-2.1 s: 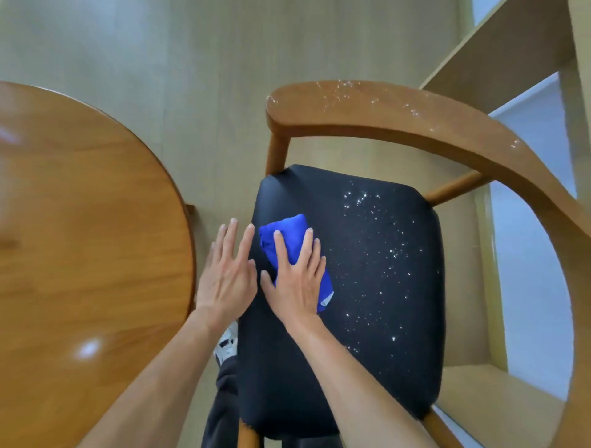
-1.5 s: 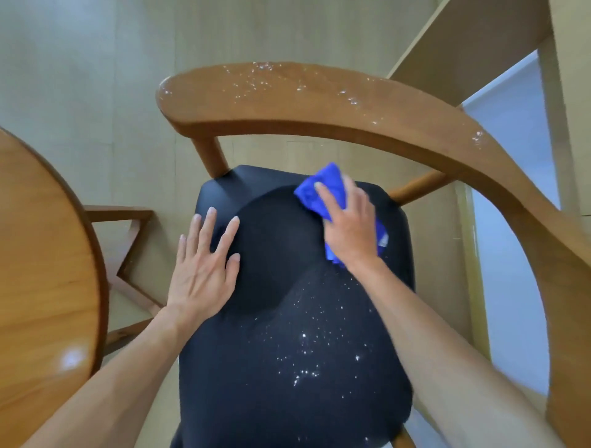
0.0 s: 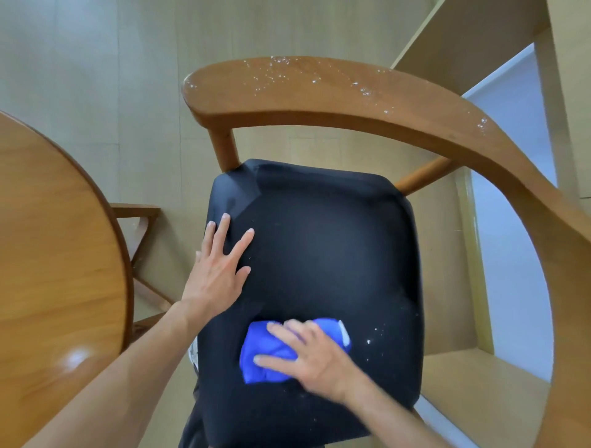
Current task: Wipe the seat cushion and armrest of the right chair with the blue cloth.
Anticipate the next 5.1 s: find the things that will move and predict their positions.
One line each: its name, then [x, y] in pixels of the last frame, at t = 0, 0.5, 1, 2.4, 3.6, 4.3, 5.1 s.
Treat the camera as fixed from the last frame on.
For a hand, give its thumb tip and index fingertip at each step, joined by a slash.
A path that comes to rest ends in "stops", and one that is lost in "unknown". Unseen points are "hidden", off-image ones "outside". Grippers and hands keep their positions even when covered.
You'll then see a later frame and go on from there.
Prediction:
blue cloth: [288, 347] [304, 270] [288, 225] [345, 336] [341, 350] [394, 345] [247, 369]
left hand: [246, 264]/[247, 227] [227, 259]/[239, 221] [213, 272]/[225, 228] [280, 293]/[272, 227] [282, 293]/[273, 227] [283, 323]/[275, 257] [222, 296]/[253, 266]
right hand: [296, 347]/[261, 346] [300, 273]/[283, 247] [296, 229]/[263, 208] [354, 339]/[319, 332] [342, 377]/[319, 338] [381, 343]/[406, 318] [238, 400]/[231, 355]

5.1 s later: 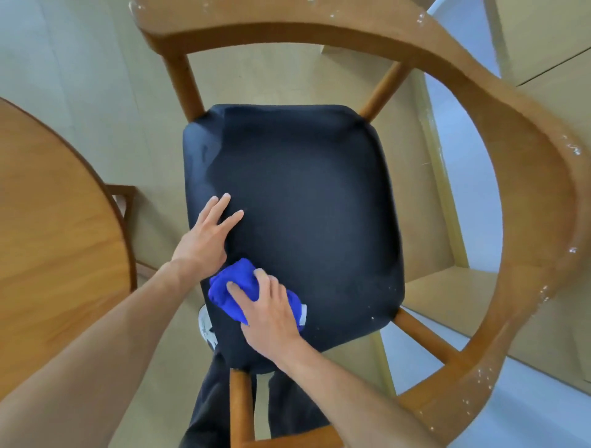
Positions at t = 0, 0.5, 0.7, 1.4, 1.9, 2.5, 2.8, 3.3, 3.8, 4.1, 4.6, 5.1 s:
blue cloth: [251, 296] [390, 269] [334, 294] [330, 301] [402, 270] [414, 285] [358, 287] [379, 255] [319, 266] [322, 177] [248, 192] [259, 276]
left hand: [215, 236]/[238, 205] [259, 273]/[252, 214] [259, 273]/[252, 215] [258, 273]/[252, 215] [258, 274]/[251, 215] [266, 274]/[256, 212] [276, 273]/[262, 210] [276, 273]/[262, 212] [276, 271]/[262, 209] [276, 268]/[262, 208] [258, 325]/[269, 284] [217, 271]/[216, 245]
right hand: [248, 322]/[235, 285] [409, 274]/[375, 277] [339, 302]/[314, 304] [333, 309]/[314, 318] [421, 282]/[402, 294] [401, 283]/[414, 264] [340, 290]/[361, 264] [379, 253]/[388, 227] [310, 273]/[320, 240] [318, 173]/[320, 146] [253, 189]/[218, 180] [256, 310]/[228, 278]

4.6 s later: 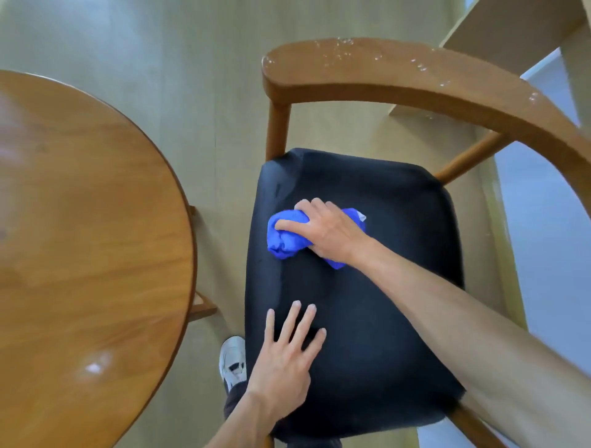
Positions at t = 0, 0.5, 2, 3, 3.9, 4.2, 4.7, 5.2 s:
blue cloth: [312, 235] [310, 327] [280, 383] [292, 390] [338, 290] [360, 302] [352, 320] [325, 308]
left hand: [295, 382]/[314, 336] [273, 313]/[276, 284] [288, 418]/[297, 364] [296, 398]/[320, 376] [343, 326]/[355, 283] [356, 309]/[349, 266] [299, 305]/[295, 253] [296, 310]/[296, 254]
right hand: [317, 232]/[286, 217] [300, 365]/[278, 321] [370, 274]/[379, 247] [370, 274]/[379, 248] [378, 280]/[376, 249] [378, 289]/[361, 261] [374, 342]/[355, 305] [328, 347]/[331, 298]

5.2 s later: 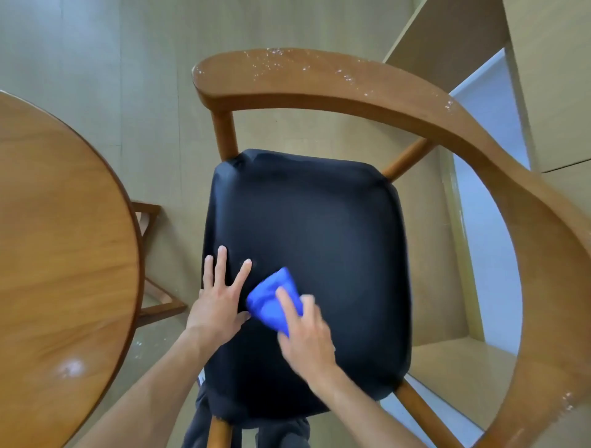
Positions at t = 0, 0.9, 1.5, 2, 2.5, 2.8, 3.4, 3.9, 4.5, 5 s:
blue cloth: [277, 303] [314, 357] hidden hidden hidden hidden hidden hidden hidden outside
left hand: [249, 306]/[247, 253] [242, 298]/[237, 264] unknown
right hand: [280, 339]/[281, 293] [308, 356]/[315, 314] unknown

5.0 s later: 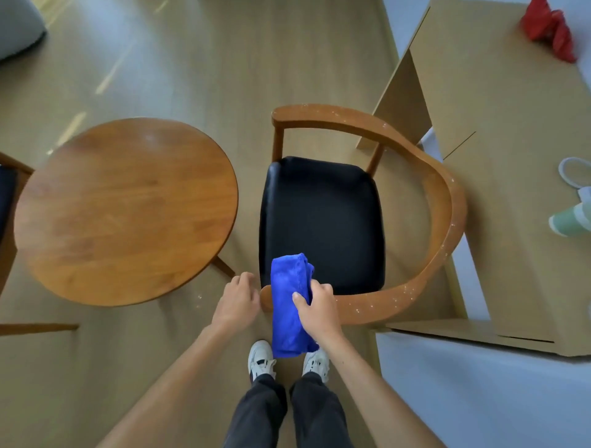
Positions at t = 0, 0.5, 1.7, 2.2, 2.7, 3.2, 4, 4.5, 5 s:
blue cloth: [293, 303] [294, 291] [409, 275] [385, 286] [340, 301] [436, 245] [455, 201] [457, 201] [415, 153]
left hand: [254, 288]/[252, 277] [264, 292]/[262, 281] [301, 282]/[291, 279] [300, 282]/[290, 280] [299, 284]/[293, 281] [385, 280]/[371, 279] [416, 243]/[408, 230] [476, 211]/[471, 201] [440, 150]/[429, 143]
right hand: [297, 293]/[302, 296] [272, 298]/[287, 282] [401, 281]/[408, 267] [385, 295]/[388, 277] [326, 308]/[330, 289] [427, 254]/[430, 236] [449, 214]/[468, 187] [455, 226]/[450, 232] [437, 200]/[450, 181]

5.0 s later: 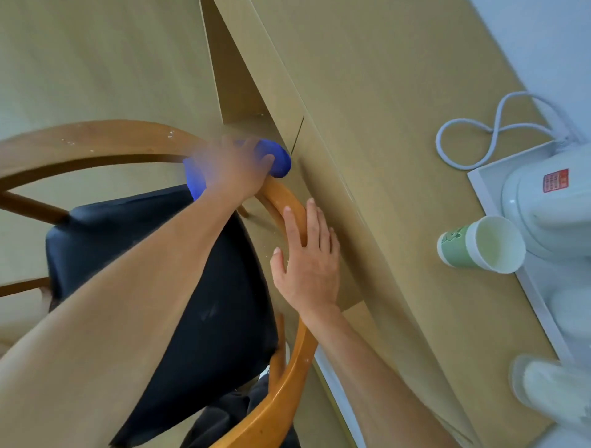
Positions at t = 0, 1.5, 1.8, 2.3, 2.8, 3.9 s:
blue cloth: [236, 168] [252, 168] [209, 149] [184, 139] [4, 157] [67, 140]
left hand: [268, 155]/[255, 141] [268, 162]/[264, 134] [232, 144]/[222, 120] [202, 136]/[189, 109] [8, 133]/outside [75, 132]/[78, 112]
right hand: [281, 249]/[292, 210] [288, 243]/[306, 206] [280, 234]/[296, 197] [223, 175]/[237, 130] [111, 144]/[113, 107] [109, 145]/[129, 122]

